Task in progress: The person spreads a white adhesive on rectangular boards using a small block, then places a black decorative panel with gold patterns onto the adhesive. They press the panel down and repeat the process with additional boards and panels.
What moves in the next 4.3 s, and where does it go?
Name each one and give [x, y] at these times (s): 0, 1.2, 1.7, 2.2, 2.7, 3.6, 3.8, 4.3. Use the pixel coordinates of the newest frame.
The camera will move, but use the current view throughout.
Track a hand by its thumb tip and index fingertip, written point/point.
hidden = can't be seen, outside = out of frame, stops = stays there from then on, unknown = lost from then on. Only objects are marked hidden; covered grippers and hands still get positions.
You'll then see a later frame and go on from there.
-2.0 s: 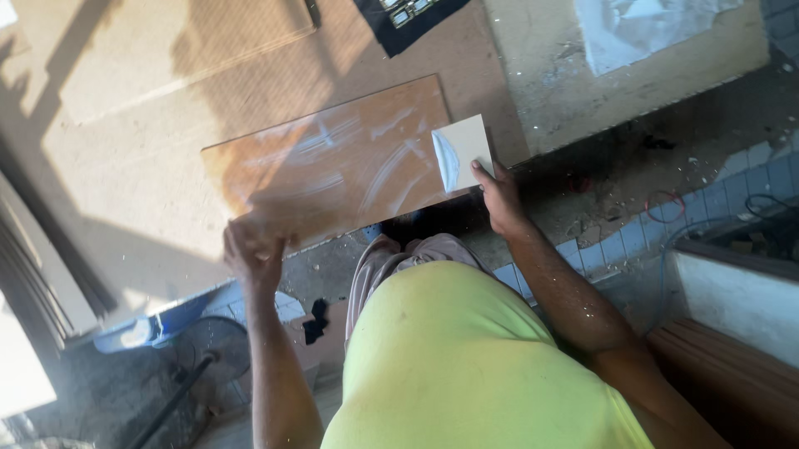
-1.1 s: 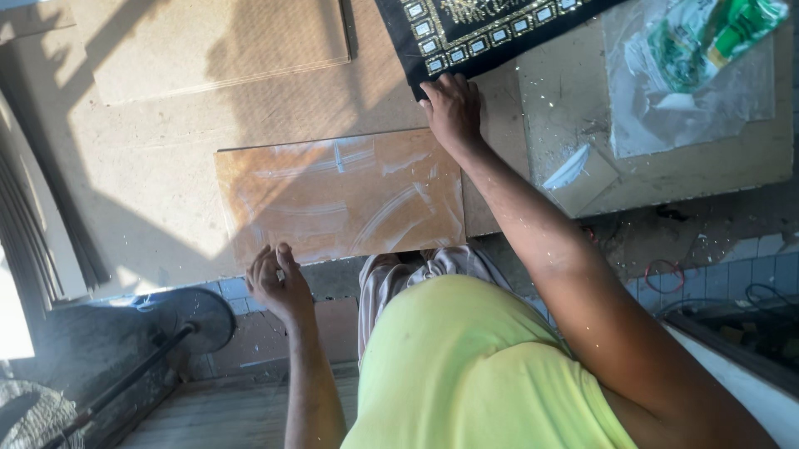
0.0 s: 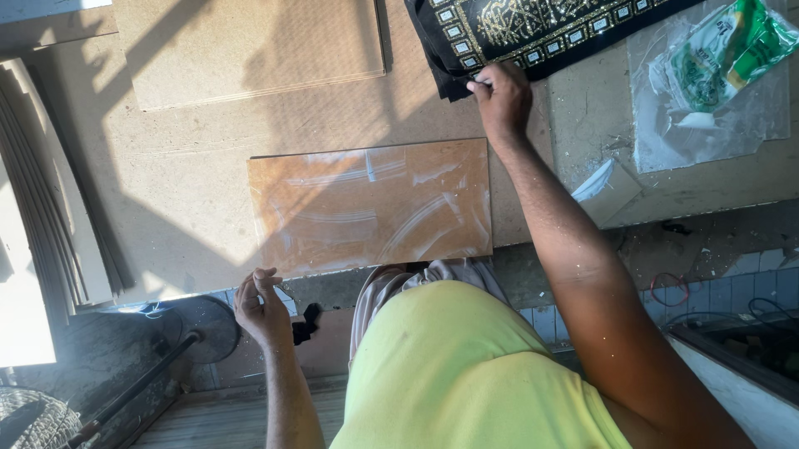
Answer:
black panel with gold patterns: [537, 19] [549, 126] [579, 424] [591, 367] [399, 316] [366, 207] [364, 202] [360, 200]
left hand: [260, 270]/[278, 282] [347, 190]/[339, 182] [490, 277]/[510, 233] [390, 299]/[394, 288] [273, 309]/[264, 295] [247, 169]/[241, 164] [244, 169]/[238, 162] [233, 167]/[227, 161]
right hand: [472, 82]/[481, 81] [618, 145]/[635, 128] [740, 384]/[764, 378] [699, 334]/[712, 328] [528, 258]/[529, 250] [483, 143]/[487, 140] [485, 139]/[489, 135] [489, 134]/[495, 129]

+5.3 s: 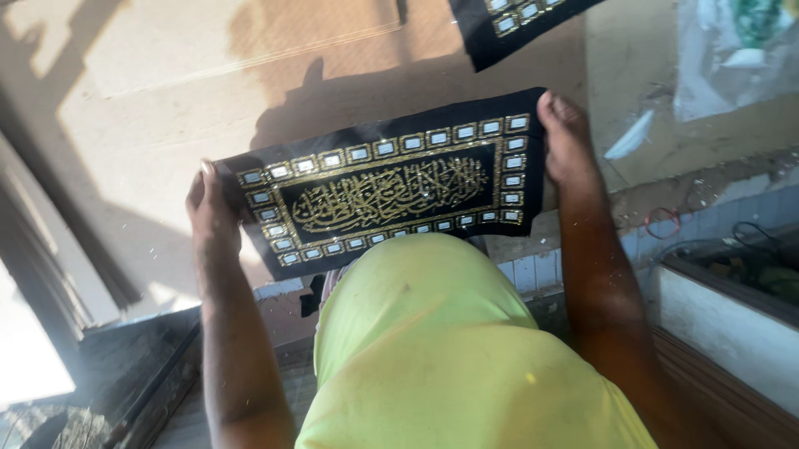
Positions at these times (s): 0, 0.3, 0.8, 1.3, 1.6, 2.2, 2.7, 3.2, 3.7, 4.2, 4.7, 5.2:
black panel with gold patterns: [387, 190] [389, 190] [367, 168] [379, 166] [384, 170] [373, 170] [374, 167] [383, 164] [380, 159] [377, 157] [376, 161] [380, 191]
left hand: [213, 169]/[230, 170] [253, 206]/[254, 203] [197, 181]/[202, 178] [189, 176]/[211, 161] [203, 168]/[230, 160] [180, 173]/[218, 158] [178, 168]/[211, 162] [192, 171]/[220, 169] [299, 173]/[241, 132] [296, 161]/[239, 123] [297, 162]/[239, 122] [340, 220]/[290, 183]
right hand: [544, 96]/[536, 100] [530, 146]/[527, 147] [544, 105]/[526, 101] [530, 101]/[516, 105] [523, 97]/[512, 103] [533, 120]/[521, 109] [532, 109]/[517, 107] [531, 101]/[525, 101] [453, 145]/[488, 84] [457, 121]/[496, 59] [462, 116]/[504, 55] [430, 209]/[454, 145]

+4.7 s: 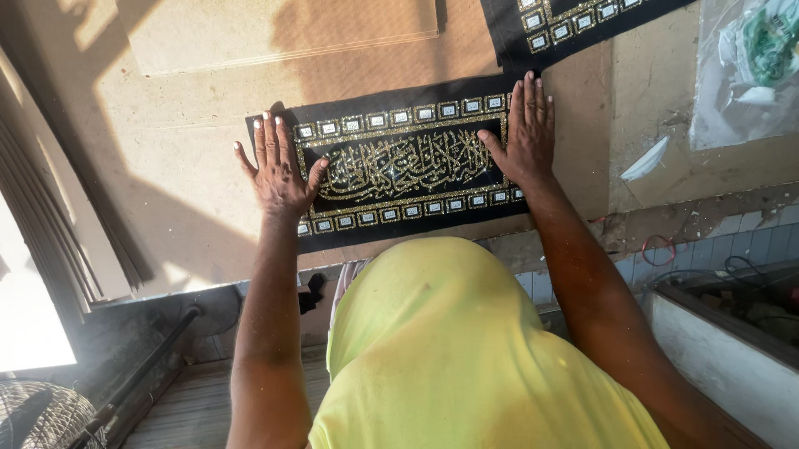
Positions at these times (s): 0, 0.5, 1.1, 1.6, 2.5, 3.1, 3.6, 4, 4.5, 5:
small adhesive spreader block: [654, 171] [654, 171] [654, 171] [654, 171] [654, 171] [654, 171] [654, 171] [642, 169] [660, 191] [650, 191]
black panel with gold patterns: [399, 166] [401, 194] [406, 215] [425, 213] outside outside outside outside hidden hidden
rectangular brown board: [281, 25] [281, 25] [281, 25] [281, 25] [281, 25] [281, 25] [281, 25] [281, 25] outside outside
left hand: [327, 161]/[278, 120] [361, 218]/[317, 179] [338, 259]/[289, 245] [315, 302]/[315, 285] [272, 78]/[253, 57] [300, 60]/[278, 14] [321, 66]/[296, 29] [321, 92]/[323, 75] [215, 87]/[158, 91] [170, 75]/[137, 73]
right hand: [479, 133]/[522, 83] [444, 214]/[471, 159] [516, 244]/[560, 224] [492, 249]/[486, 238] outside outside [619, 183]/[643, 179] [622, 194]/[680, 161] [648, 209]/[686, 194] [655, 204]/[661, 185]

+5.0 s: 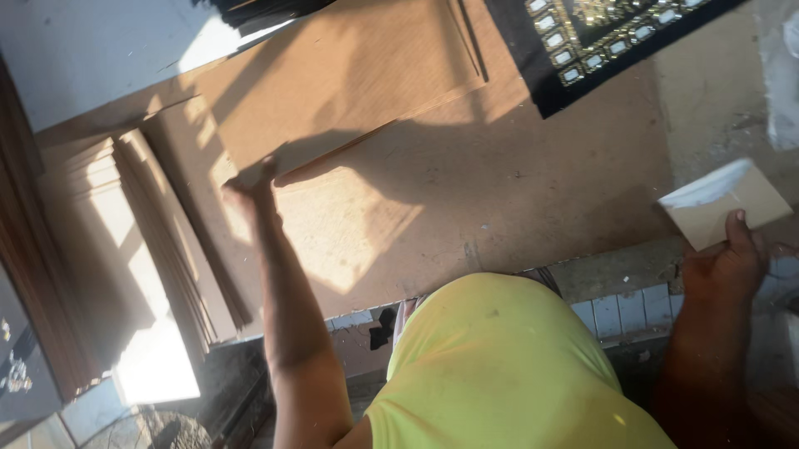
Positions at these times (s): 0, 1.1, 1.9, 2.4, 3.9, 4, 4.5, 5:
small adhesive spreader block: [725, 205] outside [581, 237] [591, 232] [553, 283] [540, 273] [476, 322] [462, 290]
rectangular brown board: [340, 81] [490, 216] [523, 203] [530, 198] [435, 179] [430, 175] [433, 174] [434, 181]
left hand: [260, 160]/[237, 161] [431, 287]/[407, 275] [426, 238]/[422, 200] [427, 238]/[421, 199] [433, 283]/[422, 295] [426, 272]/[413, 275] [410, 258]/[397, 222] [400, 252]/[398, 224]
right hand: [733, 219]/[738, 197] outside [588, 270]/[582, 251] [579, 261]/[580, 258] [554, 301]/[552, 289] [545, 297]/[545, 286] [489, 335]/[488, 321] [469, 303]/[466, 300]

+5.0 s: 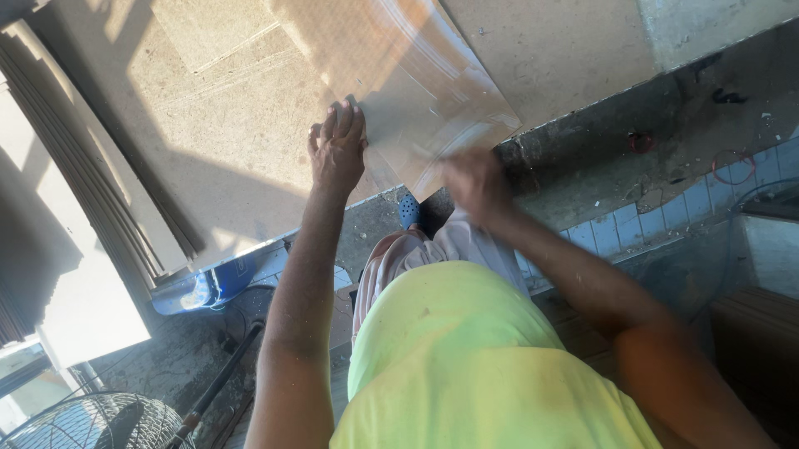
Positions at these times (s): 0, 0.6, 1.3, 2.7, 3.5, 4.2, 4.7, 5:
small adhesive spreader block: [437, 160] [497, 161] [617, 60] [379, 218] [423, 191] [439, 200] [459, 172] [474, 146]
rectangular brown board: [393, 75] [400, 62] [470, 94] [479, 97] [475, 98] [479, 106] [415, 93] [386, 73]
left hand: [364, 146]/[358, 111] [375, 147]/[376, 118] [360, 164]/[344, 131] [372, 174]/[344, 110] [354, 151]/[344, 109] [355, 149]/[342, 104] [350, 171]/[351, 183] [380, 181]/[365, 180]
right hand: [446, 172]/[442, 168] [509, 180]/[504, 174] [628, 80]/[622, 80] [413, 224]/[406, 212] [424, 195]/[419, 185] [446, 220]/[442, 214] [475, 190]/[468, 181] [485, 173]/[486, 161]

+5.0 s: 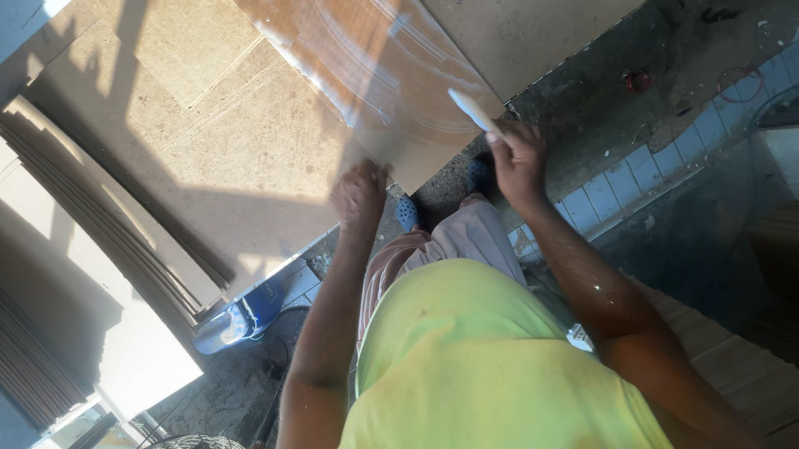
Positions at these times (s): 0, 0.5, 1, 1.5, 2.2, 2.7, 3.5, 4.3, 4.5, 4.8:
small adhesive spreader block: [476, 112] [470, 140] [439, 116] [573, 90] outside outside outside outside stops
rectangular brown board: [372, 62] [372, 58] [368, 65] [393, 46] [457, 62] [455, 67] [408, 82] [421, 65] stops
left hand: [389, 171]/[374, 173] [379, 170]/[367, 146] [367, 167]/[366, 148] [402, 182]/[410, 149] [419, 178]/[359, 153] [423, 178]/[357, 150] [366, 178]/[313, 168] [450, 152]/[423, 151] [459, 182]/[437, 186] [456, 176]/[436, 179]
right hand: [493, 137]/[491, 125] [480, 177]/[473, 159] [448, 158]/[435, 143] [525, 152]/[522, 146] [593, 61]/[592, 55] [558, 101]/[557, 93] outside outside outside outside

